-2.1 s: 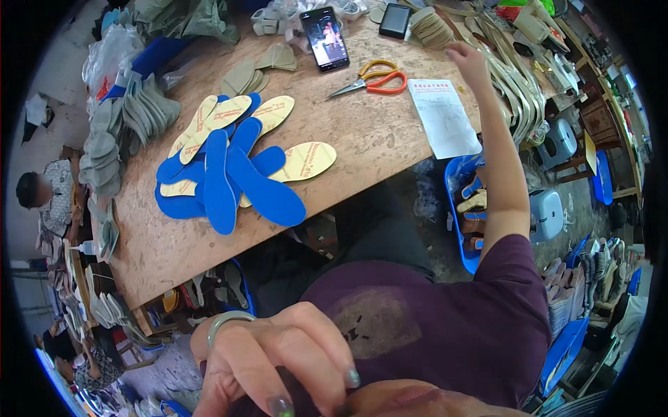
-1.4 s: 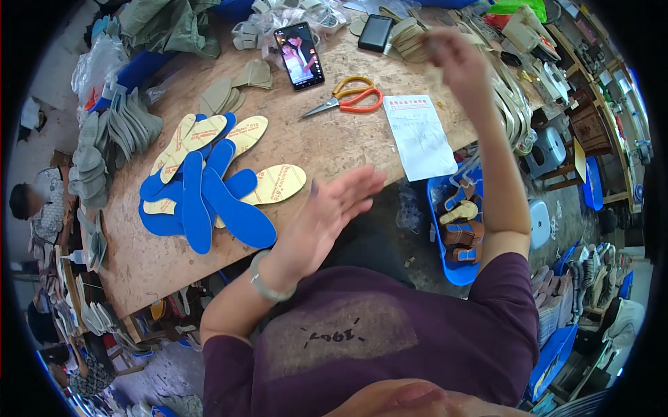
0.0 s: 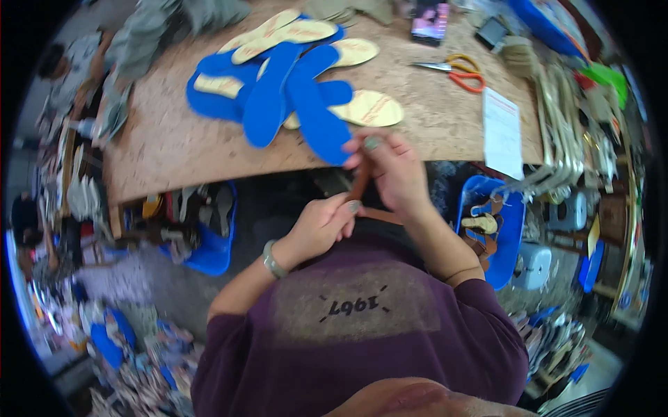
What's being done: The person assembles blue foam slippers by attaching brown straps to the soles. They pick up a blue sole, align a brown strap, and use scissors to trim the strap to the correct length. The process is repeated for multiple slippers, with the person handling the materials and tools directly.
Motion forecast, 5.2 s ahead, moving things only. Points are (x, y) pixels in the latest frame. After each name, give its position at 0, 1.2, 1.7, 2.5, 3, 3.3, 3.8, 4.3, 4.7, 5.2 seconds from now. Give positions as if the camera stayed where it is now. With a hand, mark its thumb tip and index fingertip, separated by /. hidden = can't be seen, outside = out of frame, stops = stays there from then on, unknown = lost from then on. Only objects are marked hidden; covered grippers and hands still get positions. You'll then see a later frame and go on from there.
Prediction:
blue foam sole: (268, 96) (382, 81) (347, 124) (355, 130) (352, 129) (351, 129) (363, 123) (364, 118) (363, 116) (353, 138)
long brown strap: (358, 190) (394, 206) (387, 191) (384, 204) (387, 204) (386, 204) (385, 209) (386, 210) (392, 212) (405, 212)
left hand: (354, 202)/(359, 214) (276, 147)/(296, 118) (356, 106)/(370, 101) (362, 119)/(373, 113) (359, 119)/(371, 108) (361, 118)/(374, 107) (366, 100)/(374, 95) (370, 101)/(378, 96) (370, 106)/(379, 98) (370, 122)/(387, 109)
right hand: (371, 140)/(357, 132) (382, 140)/(376, 127) (386, 150)/(371, 147) (395, 116)/(389, 108) (392, 121)/(386, 111) (392, 120)/(385, 109) (395, 100)/(388, 95) (403, 100)/(396, 92) (402, 103)/(395, 100) (383, 131)/(378, 129)

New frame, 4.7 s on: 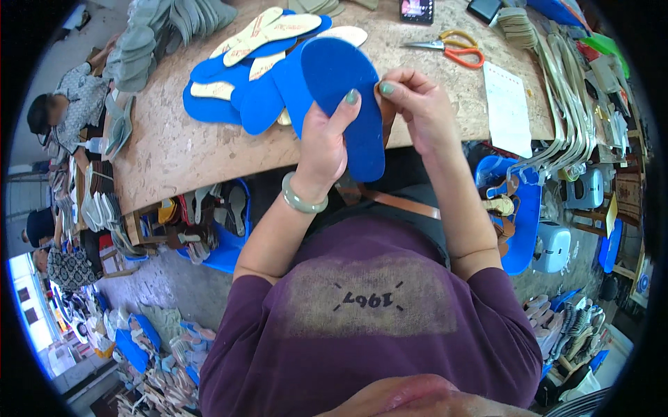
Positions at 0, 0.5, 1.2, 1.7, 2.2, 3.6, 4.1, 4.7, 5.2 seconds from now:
blue foam sole: (349, 104) (341, 127) (294, 122) (294, 116) (259, 131) (338, 135) (331, 165) (329, 136) (322, 139)
long brown strap: (386, 199) (396, 198) (337, 124) (334, 118) (325, 138) (391, 136) (378, 130) (335, 120) (325, 120)
left hand: (351, 93)/(361, 83) (351, 109)/(371, 93) (271, 101)/(300, 69) (298, 95)/(308, 72) (270, 112)/(290, 100) (348, 143)/(349, 122) (354, 123)/(360, 111) (305, 83)/(319, 75) (295, 84)/(312, 85)
right hand: (387, 85)/(380, 83) (368, 116)/(364, 115) (348, 134)/(339, 130) (340, 133)/(335, 128) (347, 143)/(338, 136) (374, 96)/(362, 87) (375, 94)/(378, 82) (347, 118)/(344, 112) (338, 125)/(333, 118)

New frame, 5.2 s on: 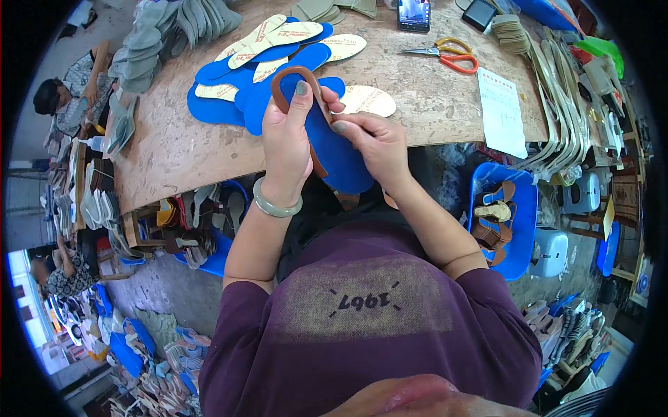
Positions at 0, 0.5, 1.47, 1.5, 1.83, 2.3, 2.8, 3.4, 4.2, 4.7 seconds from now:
blue foam sole: (324, 138) (331, 143) (314, 151) (314, 152) (310, 130) (296, 130) (291, 132) (282, 140) (204, 121) (274, 86)
long brown strap: (328, 117) (330, 121) (321, 148) (321, 147) (320, 123) (338, 126) (325, 132) (363, 140) (334, 144) (400, 91)
left hand: (301, 83)/(316, 85) (319, 94)/(320, 89) (311, 110)/(295, 84) (310, 109)/(296, 83) (320, 123)/(330, 114) (299, 108)/(314, 103) (318, 132)/(322, 119) (305, 141)/(311, 131) (199, 144)/(201, 135) (280, 76)/(291, 73)
right hand: (339, 125)/(335, 118) (334, 134)/(329, 126) (330, 156)/(327, 146) (330, 156)/(328, 146) (335, 129)/(326, 124) (347, 127)/(341, 123) (328, 135)/(324, 133) (335, 127)/(327, 112) (478, 165)/(470, 150) (461, 58)/(443, 41)

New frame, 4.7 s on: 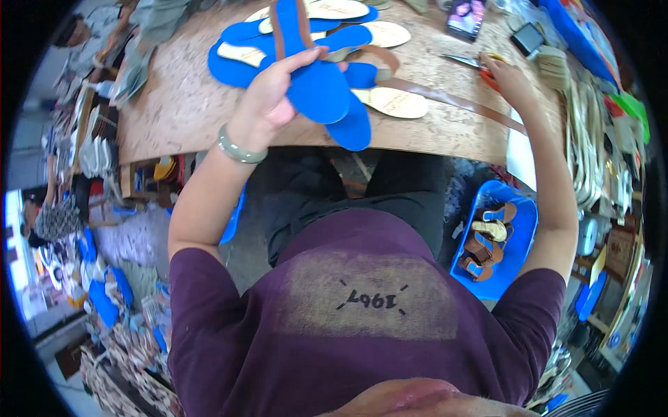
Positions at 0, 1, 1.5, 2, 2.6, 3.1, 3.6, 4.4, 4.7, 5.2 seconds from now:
blue foam sole: (307, 63) (345, 129) (283, 76) (319, 78) (336, 81) (216, 97) (219, 119) stops
blue foam sole: (348, 123) (348, 123) (348, 123) (348, 123) (348, 123) (348, 123) (344, 108) (321, 31) (317, 54) (345, 75)
long brown strap: (433, 94) (430, 92) (439, 97) (439, 97) (439, 97) (440, 96) (438, 89) (417, 148) (414, 122) (396, 108)
orange and yellow scissors: (480, 67) (382, 169) (409, 117) (453, 61) stops
left hand: (313, 52)/(325, 51) (338, 107)/(333, 88) (305, 79)/(308, 70) (337, 80)/(347, 73) (315, 84)/(349, 75) (228, 104)/(210, 88) (326, 118)/(359, 92) (309, 32)/(307, 18) (304, 19)/(319, 16) (332, 61)/(330, 39)
right hand: (498, 74)/(484, 53) (355, 189)/(366, 142) (392, 129)/(400, 105) (400, 76)/(390, 75) (361, 90)/(347, 93) (387, 113)/(388, 103) (427, 131)/(427, 121) (395, 85)/(393, 83) (407, 81)/(405, 69) (396, 69)/(393, 61)

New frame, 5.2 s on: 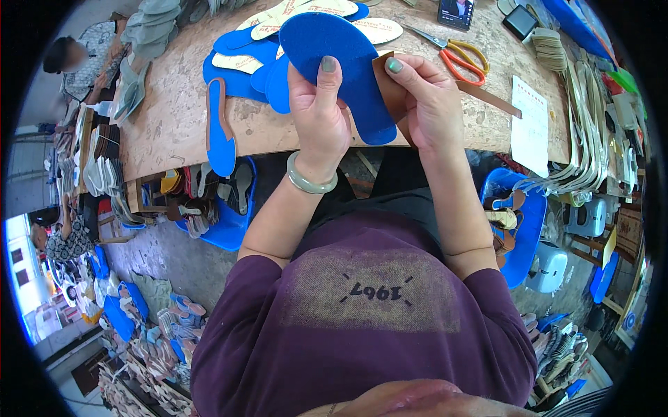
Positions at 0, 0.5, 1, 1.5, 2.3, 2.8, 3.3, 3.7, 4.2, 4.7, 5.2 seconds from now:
blue foam sole: (342, 75) (342, 82) (353, 111) (357, 127) (373, 149) (397, 173) (391, 173) (376, 149) (376, 110) (366, 98) (365, 97)
long brown strap: (397, 104) (395, 105) (411, 143) (422, 152) (415, 163) (438, 160) (435, 161) (442, 155) (427, 124) (408, 124) (405, 120)
orange and yellow scissors: (451, 52) (451, 52) (451, 52) (449, 50) (464, 186) (463, 212) (468, 180) (431, 53) stops
left hand: (329, 62)/(325, 40) (335, 68)/(338, 47) (367, 115)/(368, 92) (368, 129)/(377, 102) (380, 159)/(391, 131) (398, 183)/(406, 176) (394, 183)/(405, 172) (382, 149)/(390, 122) (367, 74)/(393, 72) (360, 75)/(372, 63) (358, 74)/(369, 67)
right hand: (394, 65)/(390, 57) (389, 69)/(385, 64) (398, 80)/(392, 79) (467, 66)/(455, 41) (486, 227)/(447, 176) (458, 251)/(450, 195) (455, 205)/(462, 170) (440, 59)/(438, 43) (438, 76)/(430, 62) (405, 79)/(403, 73) (400, 79)/(396, 74)

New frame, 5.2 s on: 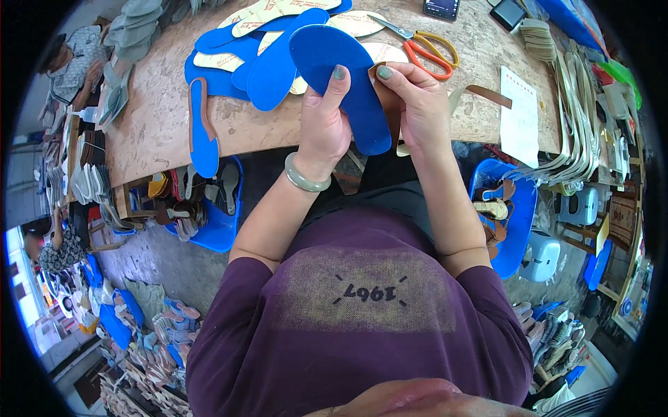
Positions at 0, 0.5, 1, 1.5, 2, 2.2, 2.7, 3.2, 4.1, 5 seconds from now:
blue foam sole: (345, 89) (336, 88) (324, 92) (298, 87) (277, 95) (279, 93) (281, 95) (255, 98) hidden (349, 121)
long brown strap: (390, 113) (390, 118) (387, 137) (352, 81) (332, 98) (329, 100) (338, 103) (324, 106) (482, 98) (380, 78)
left hand: (339, 66)/(351, 59) (330, 78)/(341, 61) (327, 70)/(348, 55) (299, 64)/(323, 38) (249, 74)/(289, 38) (252, 74)/(288, 38) (260, 74)/(287, 39) (268, 80)/(286, 63) (328, 94)/(325, 74) (363, 80)/(375, 74)
right hand: (384, 70)/(380, 66) (378, 74)/(377, 71) (350, 77)/(346, 77) (372, 85)/(365, 72) (346, 106)/(342, 100) (343, 109)/(338, 101) (333, 111)/(331, 105) (342, 112)/(334, 105) (339, 87)/(340, 82) (382, 55)/(382, 41)

